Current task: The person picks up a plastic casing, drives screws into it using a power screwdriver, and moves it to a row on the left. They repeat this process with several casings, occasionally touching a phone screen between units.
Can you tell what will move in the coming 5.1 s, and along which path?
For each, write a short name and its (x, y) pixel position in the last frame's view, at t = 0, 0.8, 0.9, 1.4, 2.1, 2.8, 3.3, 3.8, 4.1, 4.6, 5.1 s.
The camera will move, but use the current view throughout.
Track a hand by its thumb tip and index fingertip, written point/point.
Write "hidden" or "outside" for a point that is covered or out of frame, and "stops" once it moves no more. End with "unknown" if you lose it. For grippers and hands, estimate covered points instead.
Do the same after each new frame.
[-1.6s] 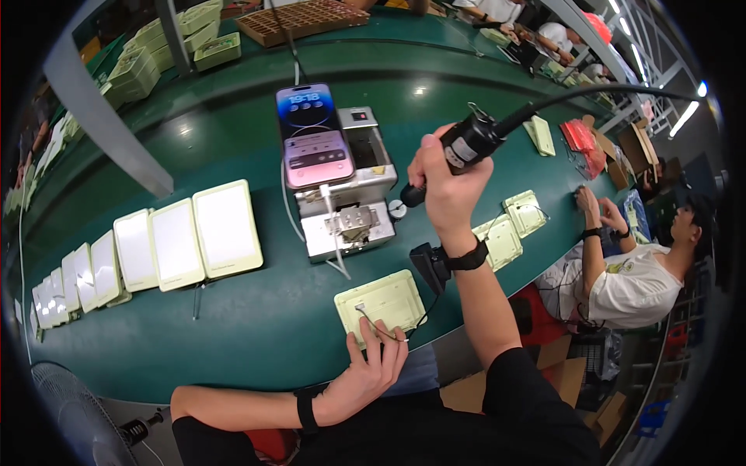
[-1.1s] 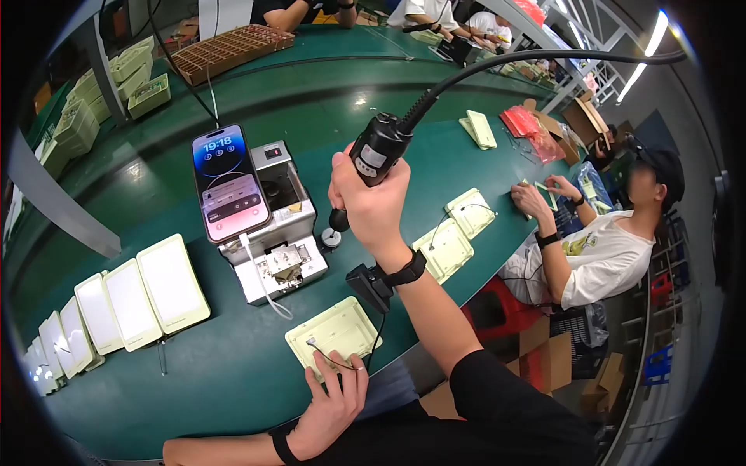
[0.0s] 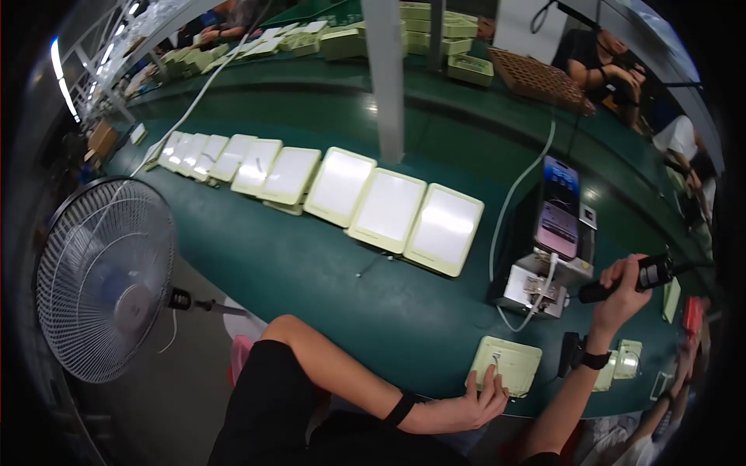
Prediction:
black power screwdriver: (635, 277) (630, 296) (630, 311) (611, 362) (611, 349) (567, 363) (558, 369) (619, 316) (621, 368) (610, 383) (615, 392)
left hand: (485, 406)/(501, 385) (478, 400)/(496, 382) (481, 402)/(498, 384) (475, 403)/(496, 385) (474, 405)/(499, 383) (475, 405)/(505, 384) (469, 408)/(501, 389) (477, 402)/(507, 382) (476, 402)/(506, 382) (472, 399)/(504, 380) (484, 400)/(504, 380)
right hand: (629, 255)/(629, 254) (617, 266)/(617, 262) (618, 281)/(619, 273) (601, 341)/(603, 338) (614, 328)/(616, 325) (561, 354)/(568, 340) (542, 355)/(552, 346) (616, 283)/(619, 279) (624, 351)/(627, 345) (607, 363)/(609, 363) (621, 376)/(620, 374)

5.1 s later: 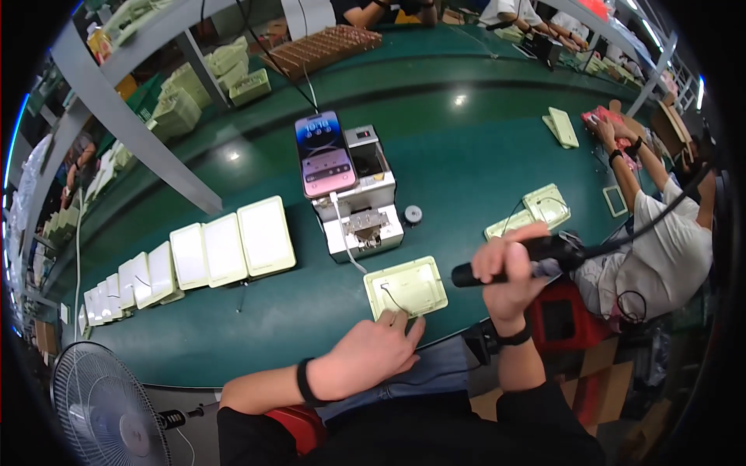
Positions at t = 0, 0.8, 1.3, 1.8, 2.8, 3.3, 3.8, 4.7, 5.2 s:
black power screwdriver: (522, 260) (540, 277) (532, 279) (525, 287) (414, 197) (454, 308) (461, 306) (415, 227) (416, 312)
left hand: (403, 342)/(410, 315) (348, 132)/(322, 125) (344, 126)/(315, 105) (353, 122)/(322, 100) (396, 331)/(397, 307) (387, 333)/(383, 309) stops
right hand: (514, 243)/(515, 241) (524, 264)/(526, 260) (517, 267)/(519, 262) (515, 273)/(515, 268) (369, 189)/(382, 178) (457, 315)/(466, 288) (455, 312)/(469, 289) (408, 200)/(413, 185) (420, 307)/(428, 285)

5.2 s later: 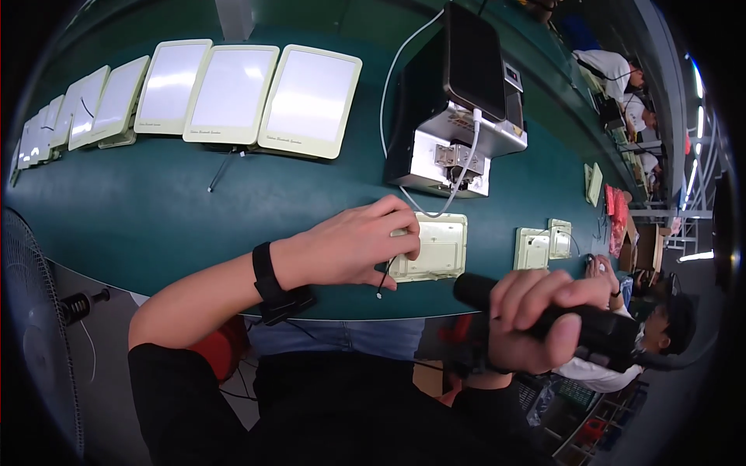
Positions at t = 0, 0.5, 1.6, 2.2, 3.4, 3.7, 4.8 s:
black power screwdriver: (554, 318) (525, 315) (578, 385) (571, 392) (604, 186) (556, 270) (598, 177)
pale green plastic casing: (428, 247) (426, 242) (175, 219) stops
pale green plastic casing: (532, 248) (532, 248) (532, 248) (470, 267) (417, 278) (414, 278) (407, 273)
left hand: (390, 287)/(408, 255) (388, 282)/(414, 253) (444, 303)/(458, 272) (450, 301)/(469, 282) (395, 307)/(409, 294) (395, 309)/(407, 293) (388, 307)/(402, 288)
right hand: (579, 321)/(573, 293) (524, 316)/(522, 291) (584, 411)/(585, 386) (601, 427)/(603, 396) (596, 142)/(591, 141) (538, 250)/(540, 229) (595, 139)/(591, 139)

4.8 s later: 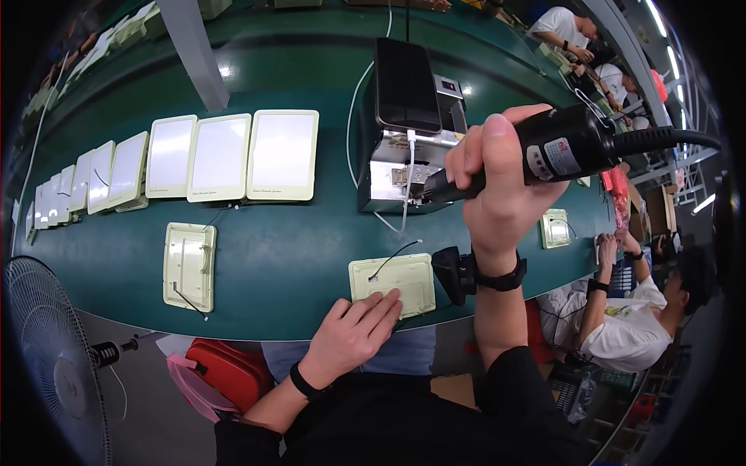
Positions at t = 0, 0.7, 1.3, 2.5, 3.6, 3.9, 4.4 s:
black power screwdriver: (525, 155) (508, 242) (509, 245) (548, 290) (573, 218) (531, 225) (489, 288)
pale green plastic casing: (393, 287) (394, 283) (400, 278) (406, 277) (437, 278) (426, 275) (416, 272)
left hand: (386, 322)/(395, 302) (383, 321)/(394, 303) (385, 320)/(397, 301) (383, 316)/(397, 296) (402, 326)/(415, 303) (412, 325)/(421, 301) (409, 326)/(420, 301)
right hand: (507, 120)/(509, 122) (483, 222)/(488, 217) (476, 222)/(485, 221) (532, 269)/(535, 262) (543, 183)/(545, 179) (507, 196)/(514, 188) (456, 274)/(469, 259)

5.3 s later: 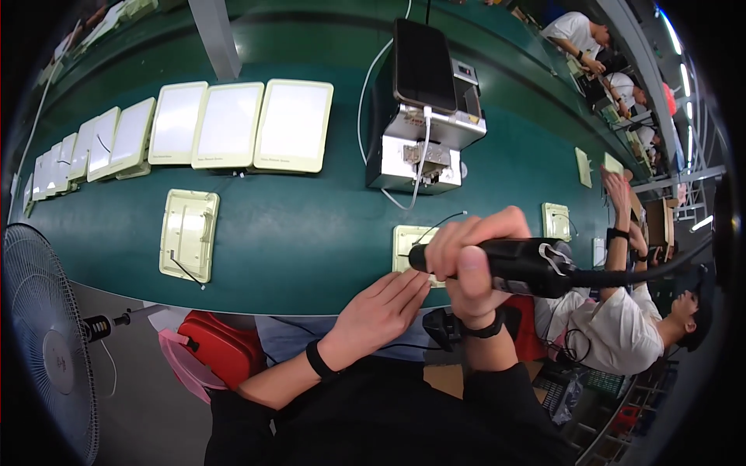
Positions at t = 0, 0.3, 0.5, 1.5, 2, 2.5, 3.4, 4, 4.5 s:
black power screwdriver: (495, 263) (545, 153) (562, 208) (547, 277) (552, 195) (521, 297) (518, 296) (560, 315) (611, 383)
pale green plastic casing: (422, 253) (433, 254) (428, 243) (428, 242) (428, 242) (428, 241) (428, 242) (365, 254) (243, 264)
left hand: (410, 306)/(423, 283) (405, 283)/(416, 245) (404, 276)/(411, 234) (397, 275)/(410, 234) (402, 275)/(410, 236) (402, 276)/(410, 234) (398, 278)/(411, 235) (347, 307)/(330, 267) (537, 272)/(553, 250)
right hand: (474, 250)/(486, 233) (530, 118)/(537, 118) (544, 167)/(546, 163) (538, 262)/(541, 254) (535, 160)/(538, 152) (499, 287)/(507, 268) (498, 286)/(505, 269) (571, 317)/(563, 292) (623, 413)/(625, 389)

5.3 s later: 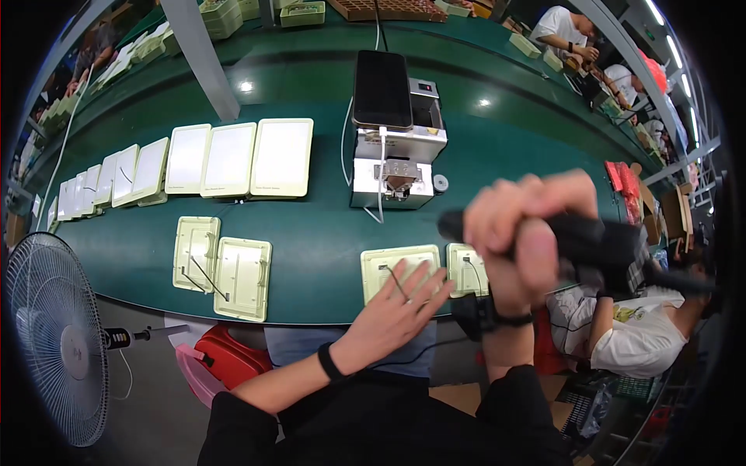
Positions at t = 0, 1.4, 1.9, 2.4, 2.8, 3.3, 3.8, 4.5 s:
black power screwdriver: (548, 239) (461, 215) (472, 208) (476, 241) (493, 209) (496, 217) (494, 243) (513, 181)
pale green plastic casing: (400, 275) (372, 278) (374, 277) (379, 276) (375, 276) (374, 259) (380, 257) (382, 256)
left hand: (424, 317)/(445, 288) (397, 313)/(408, 290) (396, 312)/(411, 290) (396, 312)/(410, 288) (395, 313)/(410, 290) (388, 303)/(405, 277) (388, 304)/(404, 277) (386, 307)/(402, 285)
right hand: (537, 217)/(544, 201) (443, 185)/(454, 178) (454, 181)/(462, 176) (450, 217)/(463, 218) (461, 170)/(471, 169) (482, 182)/(488, 181) (482, 223)/(489, 226) (505, 147)/(505, 139)

